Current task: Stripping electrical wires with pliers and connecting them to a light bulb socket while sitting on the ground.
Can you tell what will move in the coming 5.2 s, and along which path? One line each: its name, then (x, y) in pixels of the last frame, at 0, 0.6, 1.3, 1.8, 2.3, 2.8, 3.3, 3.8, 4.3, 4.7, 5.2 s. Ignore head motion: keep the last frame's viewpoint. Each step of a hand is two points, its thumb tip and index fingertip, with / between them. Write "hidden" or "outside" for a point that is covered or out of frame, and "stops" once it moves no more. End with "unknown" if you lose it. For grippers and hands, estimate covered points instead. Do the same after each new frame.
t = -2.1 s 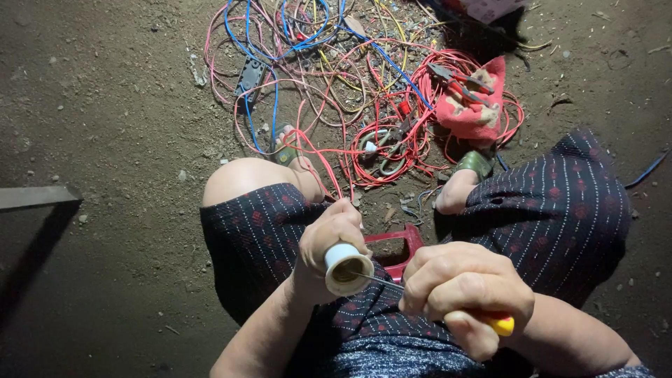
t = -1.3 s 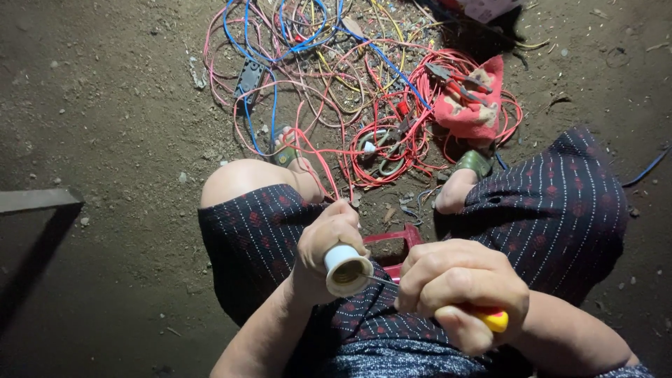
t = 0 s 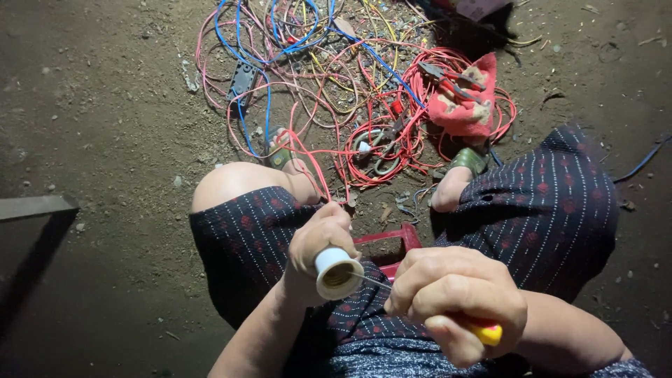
yellow-handled screwdriver: (452, 317) (450, 299) (443, 324) (454, 317) (452, 318) (461, 327) (446, 319) (447, 318) (447, 312) (452, 294) (448, 300)
right hand: (424, 317)/(419, 319) (427, 297)/(422, 307) (421, 330)/(414, 330) (431, 325)/(421, 324) (427, 321)/(421, 324) (442, 338)/(427, 331) (422, 326)/(417, 325) (422, 327)/(415, 323) (419, 316)/(415, 317) (427, 298)/(420, 302) (418, 301)/(415, 309)

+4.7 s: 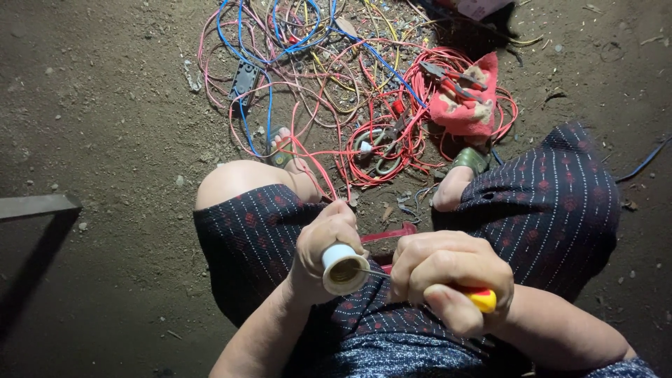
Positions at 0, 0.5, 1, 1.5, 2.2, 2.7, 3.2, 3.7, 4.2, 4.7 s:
white light bulb socket: (343, 268) (346, 264) (346, 257) (348, 255) (344, 236) stops
yellow-handled screwdriver: (449, 292) (445, 297) (442, 296) (437, 288) (424, 283) (429, 281) (418, 286) (412, 285) (430, 280) (434, 278)
left hand: (374, 257)/(360, 255) (373, 258)/(358, 255) (369, 256)/(361, 251) (368, 256)/(359, 250) (366, 250)/(353, 235) (366, 247)/(353, 235) (366, 241)/(357, 231) (362, 240)/(353, 232) (362, 245)/(355, 231) (362, 249)/(354, 230)
right hand: (425, 295)/(418, 300) (416, 299)/(413, 306) (413, 299)/(413, 303) (414, 292)/(406, 291) (399, 289)/(396, 283) (405, 283)/(403, 283) (387, 288)/(385, 277) (383, 285)/(381, 276) (402, 281)/(404, 280) (410, 278)/(407, 279)

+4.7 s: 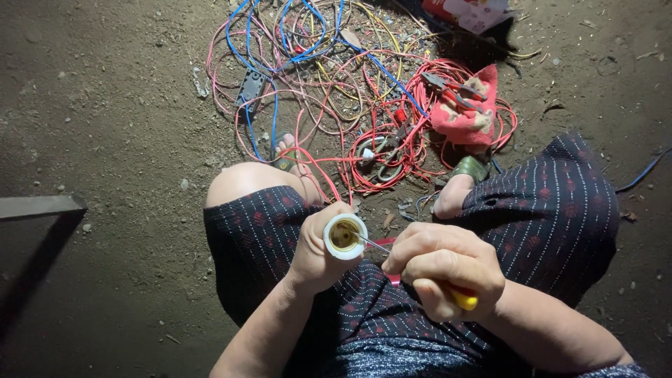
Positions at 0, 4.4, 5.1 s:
white light bulb socket: (344, 235) (179, 144) outside
yellow-handled screwdriver: (435, 279) (398, 71) (404, 78)
red electrical wire: (326, 180) (228, 130) outside
white socket cap: (368, 154) (368, 154) outside
left hand: (365, 252)/(357, 233) (200, 162)/(192, 132) outside
right hand: (412, 279)/(409, 280) (387, 109)/(382, 104) unknown

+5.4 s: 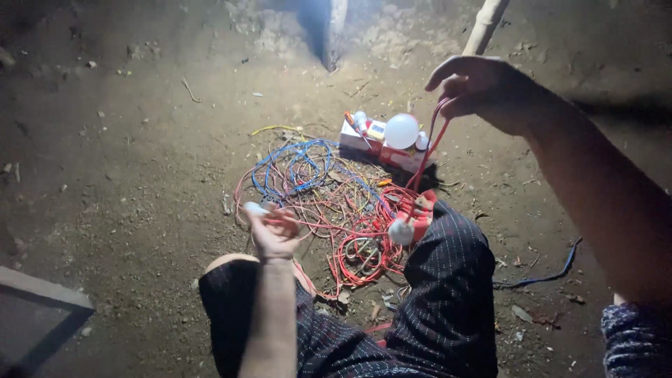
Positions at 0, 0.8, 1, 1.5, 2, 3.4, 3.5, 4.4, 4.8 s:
white light bulb socket: (255, 211) (318, 245) (312, 228) (332, 202) (354, 210) (347, 211) (349, 212) (344, 208) (343, 208)
red electrical wire: (439, 116) (512, 185) (441, 193) (370, 193) (374, 226) (351, 230) (359, 230) (351, 229) (356, 225)
white socket cap: (401, 232) (328, 249) (320, 234) (344, 212) (368, 219) (362, 218) (363, 219) (358, 218) (356, 216)
left hand: (246, 212)/(269, 206) (312, 243)/(321, 245) (305, 225)/(309, 222) (334, 206)/(330, 201) (351, 203)/(349, 203) (350, 216)/(343, 200) stops

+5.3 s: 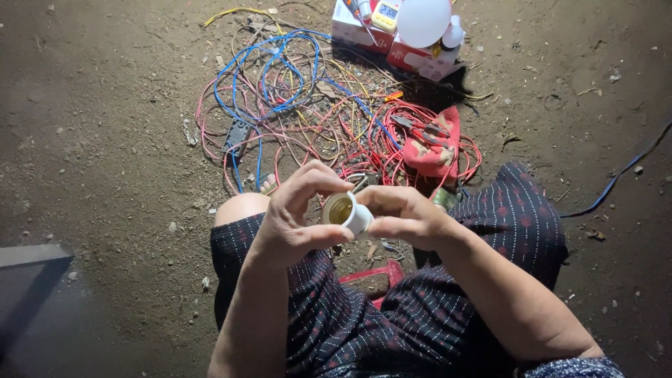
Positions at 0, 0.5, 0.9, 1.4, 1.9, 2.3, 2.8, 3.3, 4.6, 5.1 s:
white light bulb socket: (344, 213) (349, 210) (343, 238) (343, 195) (349, 197) (214, 184) (167, 168) (373, 136) hidden hidden
red electrical wire: (394, 173) (398, 172) (408, 204) (369, 214) (374, 211) (326, 206) (302, 171) (385, 149) (216, 199) (450, 161)
white socket cap: (363, 219) hidden hidden hidden hidden (248, 196) (196, 167) hidden hidden hidden
left hand: (360, 236)/(353, 184) (373, 230)/(355, 186) (367, 265)/(363, 218) (366, 207)/(342, 185) (361, 217)/(351, 189) (193, 203)/(233, 163) (196, 173)/(194, 136) (398, 253)/(397, 240) unknown
right hand: (368, 236)/(352, 213) (344, 232)/(350, 203) (353, 270)/(345, 252) (340, 215)/(348, 191) (343, 221)/(348, 201) (369, 208)/(366, 204) (362, 213)/(348, 217) (366, 166)/(362, 175) (334, 201)/(336, 199) (458, 113)/(442, 115)

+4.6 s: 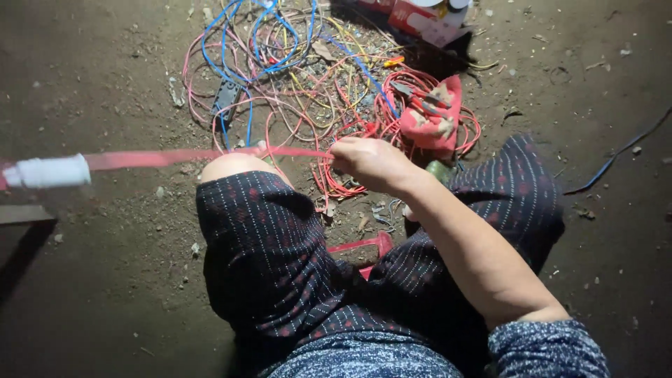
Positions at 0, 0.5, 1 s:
red electrical wire: (210, 154) (512, 112) (31, 143)
right hand: (339, 163)/(341, 162) (543, 47)/(514, 51) (526, 26)/outside

